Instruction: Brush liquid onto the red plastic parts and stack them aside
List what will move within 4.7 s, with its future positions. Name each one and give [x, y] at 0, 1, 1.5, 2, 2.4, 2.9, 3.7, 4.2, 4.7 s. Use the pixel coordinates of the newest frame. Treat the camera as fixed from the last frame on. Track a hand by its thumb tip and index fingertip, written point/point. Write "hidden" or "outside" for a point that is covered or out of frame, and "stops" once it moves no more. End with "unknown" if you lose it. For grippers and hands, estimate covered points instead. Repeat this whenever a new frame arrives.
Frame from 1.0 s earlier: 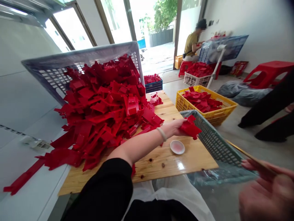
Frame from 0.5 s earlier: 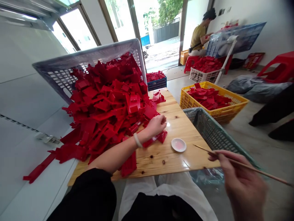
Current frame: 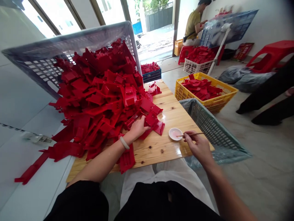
thin wooden brush: [191, 134] [188, 132] [203, 133] [176, 142] [177, 146] [175, 158] [182, 159] [207, 140] [222, 129]
red plastic part: [145, 131] [142, 141] [141, 146] [141, 149] [143, 150] [143, 149] [157, 142] hidden hidden
red plastic part: [127, 158] [127, 158] [127, 158] [127, 158] [127, 158] [127, 158] [127, 158] [127, 158] [125, 150]
left hand: [149, 128]/[147, 121] [135, 128]/[149, 128] [134, 130]/[152, 133] [136, 133]/[144, 139] [136, 131]/[151, 138] [137, 131]/[152, 138] [148, 125]/[167, 136] [129, 146]/[128, 150] [125, 161]/[123, 161]
right hand: [184, 134]/[184, 135] [183, 132]/[184, 134] [185, 132]/[184, 129] [165, 142]/[160, 138] [165, 145]/[160, 139] [161, 153]/[152, 147] [171, 159]/[164, 155] unknown

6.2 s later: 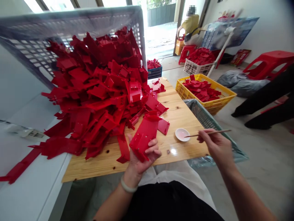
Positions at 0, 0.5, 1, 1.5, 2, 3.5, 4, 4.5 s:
thin wooden brush: [208, 134] [211, 143] [201, 144] [196, 146] [191, 138] [197, 137] [227, 138] [249, 139]
red plastic part: [144, 138] [154, 141] [155, 144] [155, 145] [153, 142] [152, 142] [190, 141] [224, 140]
red plastic part: [152, 115] [152, 115] [152, 115] [152, 115] [152, 115] [152, 115] [152, 115] [155, 123]
left hand: [135, 132]/[143, 142] [144, 138]/[161, 133] [148, 149]/[157, 137] [150, 150]/[158, 138] [142, 140]/[159, 131] [141, 139]/[158, 133] [178, 130]/[182, 124] [158, 131]/[145, 116]
right hand: [198, 131]/[198, 133] [199, 141]/[195, 138] [188, 142]/[184, 141] [179, 145]/[177, 144] [184, 137]/[180, 137] [188, 137]/[184, 135] unknown

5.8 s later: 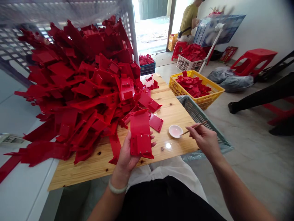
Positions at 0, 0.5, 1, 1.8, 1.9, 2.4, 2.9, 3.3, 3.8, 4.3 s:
thin wooden brush: [191, 130] [201, 138] [189, 138] [189, 133] [190, 134] [191, 136] [186, 145] [249, 138] [220, 135] [194, 132]
red plastic part: [141, 134] [149, 138] [148, 138] [148, 139] [148, 139] [150, 140] [157, 131] [219, 131] hidden hidden
red plastic part: [156, 123] [156, 123] [156, 123] [156, 123] [156, 123] [156, 123] [155, 122] [155, 122] [150, 126] [143, 132]
left hand: [131, 130]/[145, 129] [139, 136]/[145, 127] unknown
right hand: [187, 127]/[190, 130] [188, 135]/[184, 133] [174, 137]/[171, 137] [178, 132]/[175, 133] [180, 133]/[176, 133] [180, 134]/[176, 135] [173, 151]/[175, 146] [225, 134]/[232, 133] [213, 132]/[205, 128] [189, 130]/[185, 131]

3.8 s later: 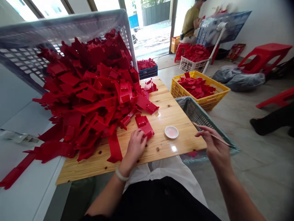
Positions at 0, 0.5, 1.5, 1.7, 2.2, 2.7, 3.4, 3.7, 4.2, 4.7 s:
thin wooden brush: [212, 135] [187, 132] [177, 134] [175, 136] [169, 134] [168, 136] [159, 146] [164, 144] [220, 139] [210, 139]
red plastic part: [145, 127] [140, 133] [142, 132] [141, 135] [143, 139] [144, 139] [144, 139] [145, 136] [169, 110] [167, 110]
left hand: [145, 137]/[146, 138] [141, 136]/[137, 127] [143, 136]/[134, 125] [142, 138]/[131, 126] [143, 142]/[131, 128] [145, 142]/[131, 127] [149, 142]/[132, 126] [148, 141]/[132, 125] [170, 105]/[169, 106] [147, 104]/[147, 105]
right hand: [205, 132]/[198, 128] [181, 131]/[179, 132] [171, 132]/[169, 130] [168, 134]/[166, 131] [162, 134]/[159, 130] [162, 136]/[159, 133] [154, 144]/[144, 137] [160, 143]/[152, 137] [206, 132]/[205, 127] [202, 136]/[198, 133]

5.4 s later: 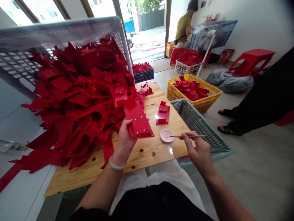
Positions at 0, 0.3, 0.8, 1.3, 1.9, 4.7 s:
thin wooden brush: [187, 136] [179, 135] [177, 135] [174, 138] [169, 143] [178, 138]
red plastic part: [138, 120] [132, 138] [132, 141] [131, 145] [133, 150] [151, 115]
red plastic part: [108, 151] [108, 151] [108, 151] [108, 151] [108, 151] [105, 158]
left hand: [133, 118]/[136, 112] [126, 134]/[136, 129] [122, 137]/[137, 134] [122, 134]/[145, 143] [123, 137]/[146, 146] [107, 151]/[102, 158]
right hand: [183, 135]/[182, 135] [175, 134]/[176, 137] [173, 135]/[172, 137] unknown

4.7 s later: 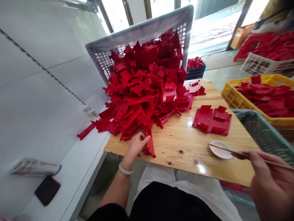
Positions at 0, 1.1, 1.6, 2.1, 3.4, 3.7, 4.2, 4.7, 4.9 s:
thin wooden brush: [253, 157] [245, 152] [246, 152] [257, 160] [232, 160] [231, 167] [260, 173] outside outside
red plastic part: [149, 142] [135, 121] stops
red plastic part: hidden [170, 139] [173, 140] [179, 146] [184, 149] [182, 148] [184, 140] [216, 113] [217, 113]
left hand: [149, 137]/[144, 140] [170, 146]/[170, 134] [166, 128]/[183, 136] [170, 130]/[191, 143] [176, 133]/[181, 130] [175, 132]/[175, 127] [181, 126]/[182, 122] [217, 108]/[215, 108] [182, 111]/[183, 109]
right hand: [247, 153]/[246, 151] [242, 150]/[240, 152] [242, 150]/[239, 151] [244, 153]/[238, 149] [213, 154]/[208, 147] [213, 158]/[204, 149] [236, 160]/[229, 152] outside outside

